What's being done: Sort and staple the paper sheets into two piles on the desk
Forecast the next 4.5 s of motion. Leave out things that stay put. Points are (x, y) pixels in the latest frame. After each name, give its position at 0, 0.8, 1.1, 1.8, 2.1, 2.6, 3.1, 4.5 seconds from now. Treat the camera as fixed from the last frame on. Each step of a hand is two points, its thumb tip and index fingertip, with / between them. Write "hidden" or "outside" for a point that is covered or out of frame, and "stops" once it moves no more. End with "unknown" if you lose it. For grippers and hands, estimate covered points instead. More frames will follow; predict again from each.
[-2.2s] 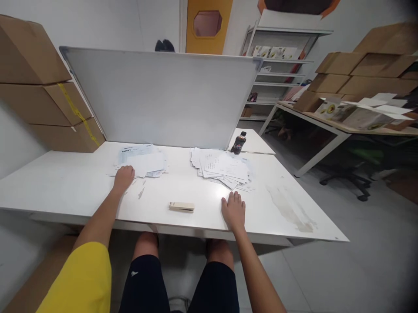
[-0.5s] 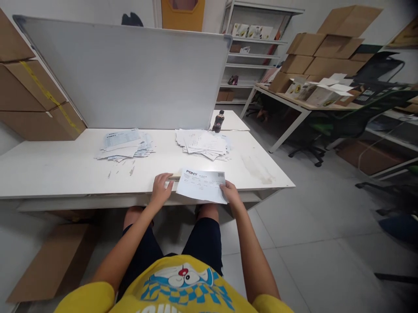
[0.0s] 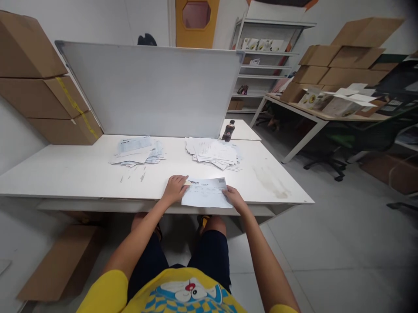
pale blue PONY form: (207, 193) (205, 193) (205, 194) (205, 187) (201, 189) (196, 190) (197, 191) (201, 190)
pale blue PONY form: (135, 145) (135, 134) (186, 160) (203, 182) (200, 186) (196, 189) (196, 191) (200, 189)
left hand: (186, 185)/(189, 178) (155, 143)/(152, 139) (197, 182)/(196, 183) (211, 208)/(218, 200) (195, 196)/(197, 187) (182, 191)/(183, 178) (179, 184)/(183, 179) (190, 192)/(190, 180)
right hand: (222, 190)/(218, 189) (218, 185)/(213, 187) (220, 186)/(215, 186) (223, 184)/(218, 185) (218, 191)/(217, 186) (214, 191)/(215, 187) stops

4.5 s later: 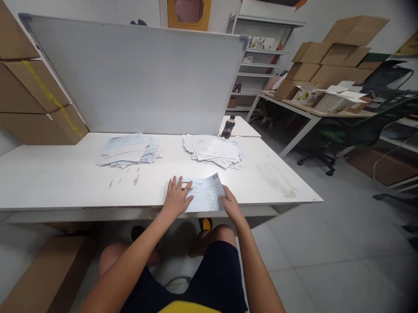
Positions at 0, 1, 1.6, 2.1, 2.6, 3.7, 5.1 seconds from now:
cream stapler: (185, 186) (177, 191) stops
pale blue PONY form: (204, 194) (218, 153) stops
pale blue PONY form: (204, 193) (218, 153) stops
white paper sheets: hidden hidden (124, 152) (126, 152) (144, 175) (148, 171) (218, 173)
left hand: (192, 196)/(191, 183) (159, 179)/(160, 172) (161, 183)/(160, 174) (161, 182)/(160, 174) (161, 180)/(162, 172) (163, 177)/(158, 167) (155, 175)/(157, 178)
right hand: (219, 197)/(216, 185) (231, 152)/(236, 149) (135, 158)/(137, 148) (141, 152)/(142, 155) (170, 160)/(166, 162) (161, 170)/(165, 172) (231, 178)/(230, 176)

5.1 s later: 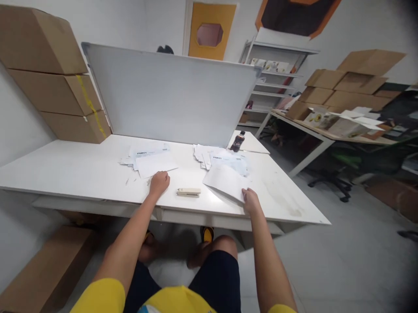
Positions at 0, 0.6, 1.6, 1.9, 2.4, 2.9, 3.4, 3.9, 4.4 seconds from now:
white paper sheets: (227, 182) (225, 200) (225, 201) (224, 201) (223, 202) (214, 195) (217, 195) (216, 195) (225, 162)
left hand: (168, 177)/(169, 180) (176, 179)/(176, 181) (175, 177)/(175, 180) (175, 177)/(175, 181) (175, 176)/(175, 181) (194, 172)/(196, 169) (205, 182)/(207, 181) (192, 170)/(194, 169) (174, 171)/(169, 164)
right hand: (239, 188)/(238, 186) (244, 207)/(241, 198) (243, 205)/(238, 198) (244, 204)/(238, 199) (242, 203)/(238, 199) (234, 196)/(230, 192) (236, 196)/(231, 192) (237, 196)/(233, 192) (241, 164)/(245, 159)

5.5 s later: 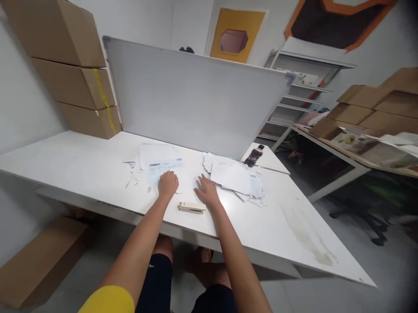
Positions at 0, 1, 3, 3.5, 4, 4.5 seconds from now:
blue form with white back: (166, 169) (191, 176) (194, 178) (198, 177) (202, 176) (198, 172)
left hand: (176, 175)/(174, 175) (176, 175)/(173, 161) (181, 185)/(177, 173) unknown

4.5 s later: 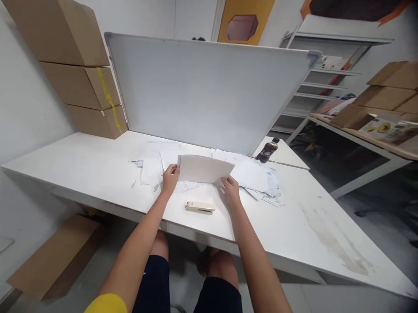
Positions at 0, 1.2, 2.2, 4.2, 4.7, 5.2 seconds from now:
cream stapler: (200, 207) (200, 207) (205, 206) (205, 214) (200, 215) (200, 215)
blue form with white back: (204, 170) (235, 249) (249, 237) (257, 177) (249, 176) (249, 176)
left hand: (178, 168)/(180, 167) (181, 237)/(192, 215) (204, 206)/(209, 202) (207, 206)/(207, 205) (192, 190)/(195, 192) (176, 172)/(173, 171)
right hand: (221, 178)/(220, 176) (242, 259)/(242, 245) (275, 251)/(269, 236) (276, 191)/(280, 183) (205, 186)/(206, 181) (208, 185)/(207, 180)

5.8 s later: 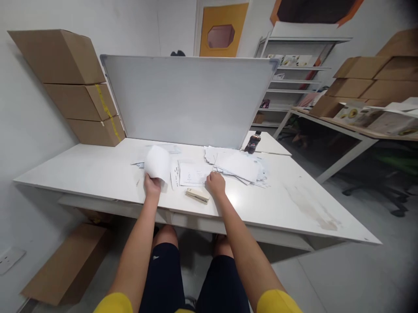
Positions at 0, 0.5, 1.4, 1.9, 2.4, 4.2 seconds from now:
white paper sheet: (157, 163) (175, 164) (190, 173) (181, 166) (189, 171) hidden
white printed paper sheet: (193, 174) (193, 174) (193, 174) (193, 174) (193, 174) (181, 177)
left hand: (146, 170)/(152, 167) (157, 167)/(169, 171) (180, 175)/(172, 164) (167, 173)/(164, 163) (175, 175)/(177, 164) (180, 177)/(181, 166)
right hand: (210, 176)/(209, 179) (211, 176)/(209, 174) (205, 178)/(203, 174) (203, 178)/(203, 172) (213, 172)/(209, 173) unknown

